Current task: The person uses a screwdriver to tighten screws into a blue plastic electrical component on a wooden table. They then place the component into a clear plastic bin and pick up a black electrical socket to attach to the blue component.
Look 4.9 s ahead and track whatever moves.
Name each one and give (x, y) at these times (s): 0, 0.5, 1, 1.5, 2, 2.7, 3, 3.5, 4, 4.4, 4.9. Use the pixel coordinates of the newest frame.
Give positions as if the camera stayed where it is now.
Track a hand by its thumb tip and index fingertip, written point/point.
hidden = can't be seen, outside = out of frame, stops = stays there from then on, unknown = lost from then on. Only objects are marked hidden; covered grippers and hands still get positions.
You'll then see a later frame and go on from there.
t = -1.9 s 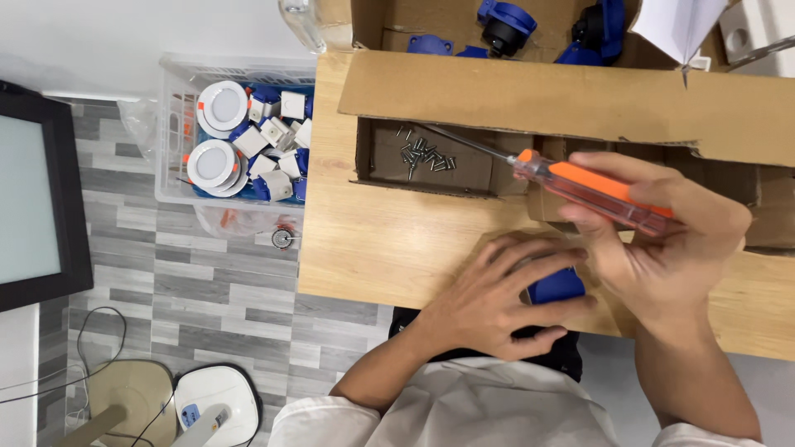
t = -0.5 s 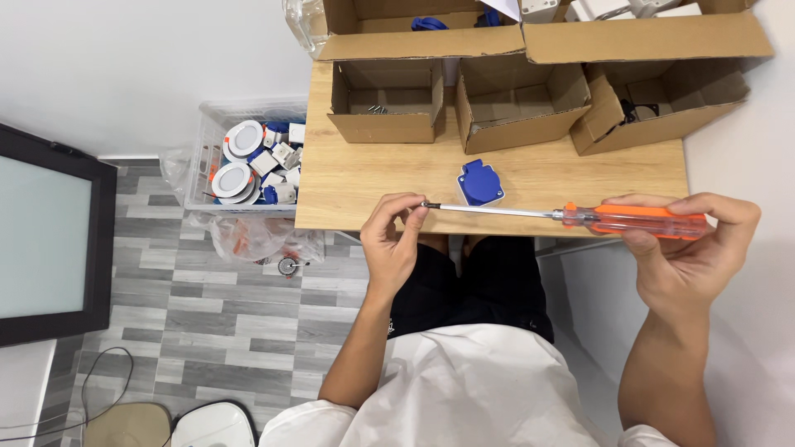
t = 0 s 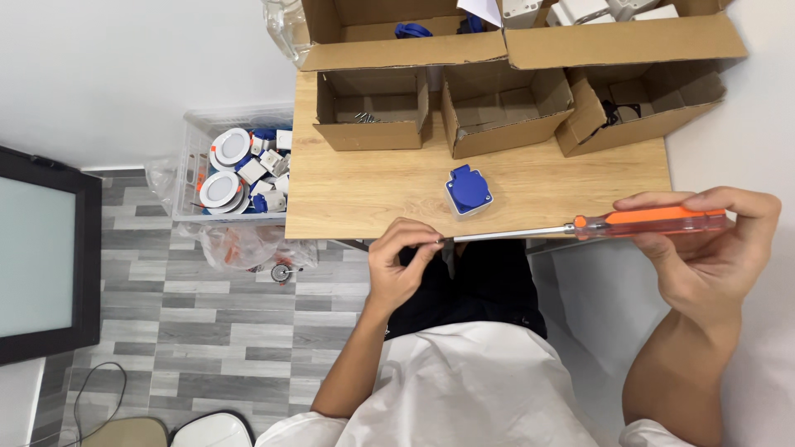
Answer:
orange-handled screwdriver: (590, 227) (613, 215) (617, 178) (583, 164) (549, 164) (552, 173) (552, 169) (556, 171) (555, 168) (560, 176) (560, 169)
small metal screw: (443, 241) (471, 239) (491, 203) (498, 203) hidden hidden hidden hidden hidden hidden hidden
left hand: (443, 246)/(440, 246) (451, 220)/(454, 192) (477, 225)/(469, 184) (483, 230)/(469, 201) (473, 230)/(469, 200) stops
right hand: (641, 236)/(702, 216) (679, 224)/(733, 178) (688, 186)/(748, 129) (630, 161)/(659, 100) (550, 171)/(581, 109) (571, 194)/(569, 117) (528, 173)/(583, 106) (578, 182)/(572, 112) (524, 189)/(582, 116) (586, 192)/(574, 122) (528, 178)/(591, 120)

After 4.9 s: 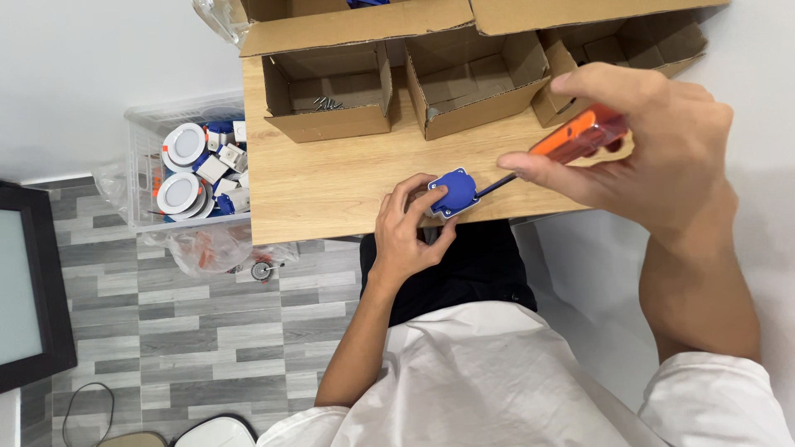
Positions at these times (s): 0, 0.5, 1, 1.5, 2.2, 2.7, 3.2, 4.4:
right hand: (505, 168)/(570, 100) (558, 178)/(564, 100) (532, 168)/(545, 83) (525, 164)/(556, 100) (541, 183)/(548, 111) (491, 200)/(566, 124) (529, 164)/(544, 83) (496, 139)/(565, 93)

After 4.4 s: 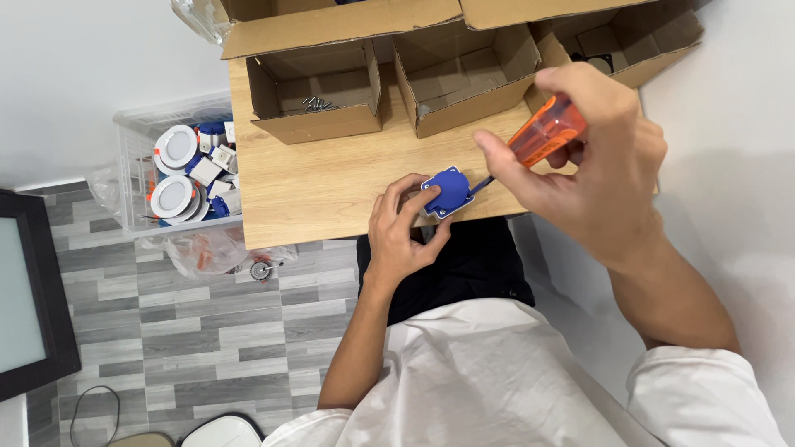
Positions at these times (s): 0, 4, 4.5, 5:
orange-handled screwdriver: (519, 154) hidden hidden (704, 425)

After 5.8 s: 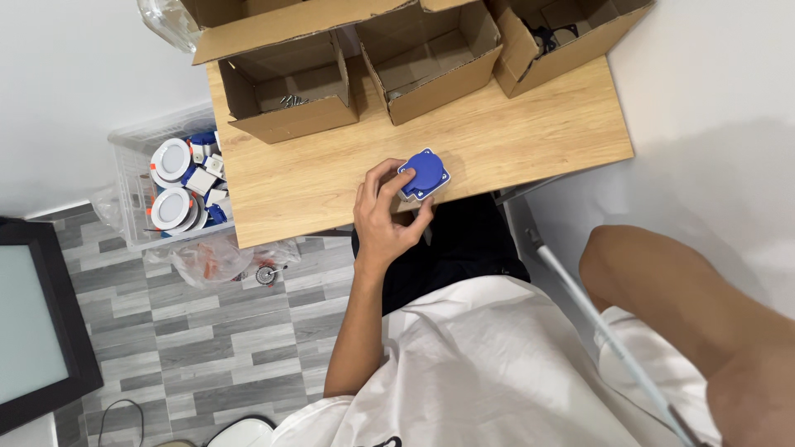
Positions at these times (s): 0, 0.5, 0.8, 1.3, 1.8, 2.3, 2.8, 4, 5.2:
orange-handled screwdriver: (658, 400) (619, 259) (515, 235) (511, 237) (490, 251) (474, 229) (469, 208) (467, 193) (511, 167)
white socket box with blue lid: (424, 175) (425, 183) (445, 212) (462, 226) (428, 239) (425, 224) (422, 210) (422, 194) (342, 189)
left hand: (432, 203)/(414, 176) (434, 210)/(414, 190) (449, 244)/(417, 215) (450, 278)/(423, 203) (433, 273)/(412, 220) (436, 271)/(398, 192) (428, 247)/(404, 184) (417, 225)/(402, 167) (357, 223)/(335, 177)
right hand: (680, 374)/(699, 375) (725, 268)/(698, 245) (515, 184)/(483, 171) (479, 261)/(489, 189) (464, 281)/(459, 196) (453, 255)/(445, 191) (457, 228)/(441, 179) (446, 215)/(437, 166) (461, 179)/(475, 165)

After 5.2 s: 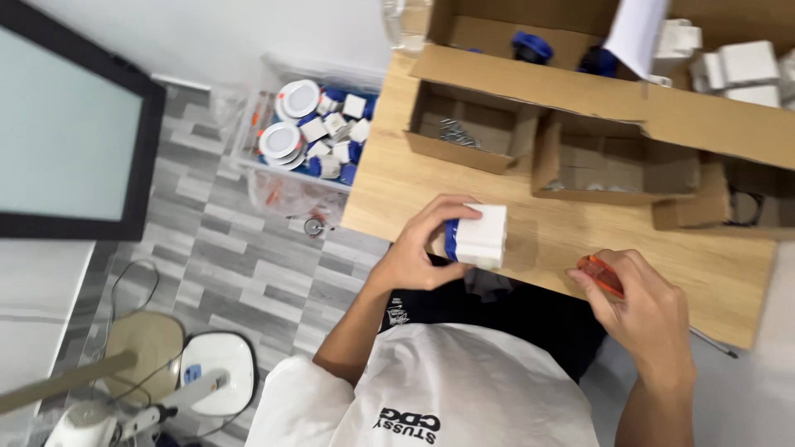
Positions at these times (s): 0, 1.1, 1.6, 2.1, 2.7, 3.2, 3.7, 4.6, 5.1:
orange-handled screwdriver: (640, 298) (628, 268) (629, 263) stops
white socket box with blue lid: (476, 235) (322, 132) hidden hidden hidden hidden hidden hidden hidden
blue and black socket insert: (532, 48) (532, 48) (532, 48) (532, 48) (547, 29) (535, 76) (517, 253) (548, 267) (553, 260)
left hand: (470, 269)/(478, 223) (310, 138)/(313, 141) (324, 84)/(323, 77) (561, 33)/(559, 0) (539, 51)/(563, 30) (575, 88)/(568, 63) (526, 292)/(520, 236) (539, 290)/(547, 252) (537, 276)/(548, 252)
right hand: (577, 275)/(598, 271) (560, 248)/(567, 245) (580, 253)/(570, 234) (574, 248)/(584, 231) (577, 247)/(589, 231) (584, 247)/(596, 234) (728, 246)/(743, 238) (721, 195)/(732, 184) (757, 202)/(762, 198)

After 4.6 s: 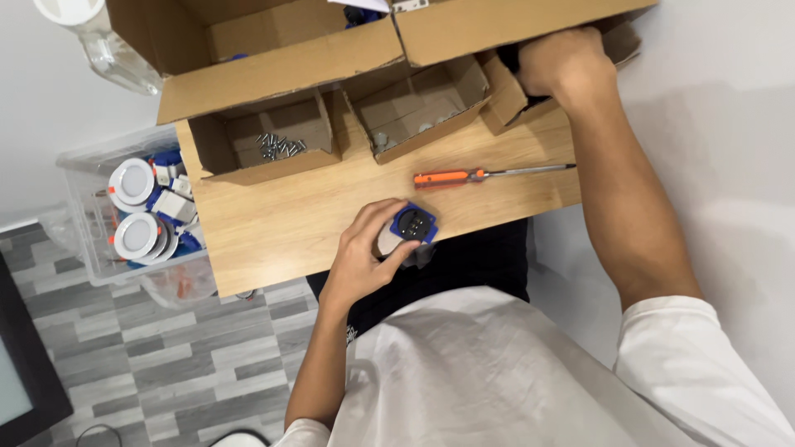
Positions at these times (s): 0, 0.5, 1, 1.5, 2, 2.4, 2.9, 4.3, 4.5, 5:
blue and black socket insert: (414, 225) (411, 217) stops
black rubber gasket: hidden (537, 78) (520, 162) (424, 238) (411, 227) (411, 217) (406, 209) (407, 211) stops
left hand: (420, 248)/(408, 211) (408, 239)/(406, 211) (391, 242)/(380, 224) (397, 249)/(412, 250) (403, 243)/(407, 250) (404, 234)/(407, 236) (401, 226)/(406, 223) (405, 231)/(407, 226) (404, 231)/(405, 227) (398, 235)/(404, 238)
right hand: (526, 75)/(532, 61) (549, 69)/(550, 64) (539, 180)/(554, 176) (455, 233)/(447, 228) (432, 239)/(428, 240) (432, 227)/(429, 236) (430, 216)/(423, 221) (421, 217)/(418, 219) (422, 219)/(420, 221) (425, 226)/(424, 226)

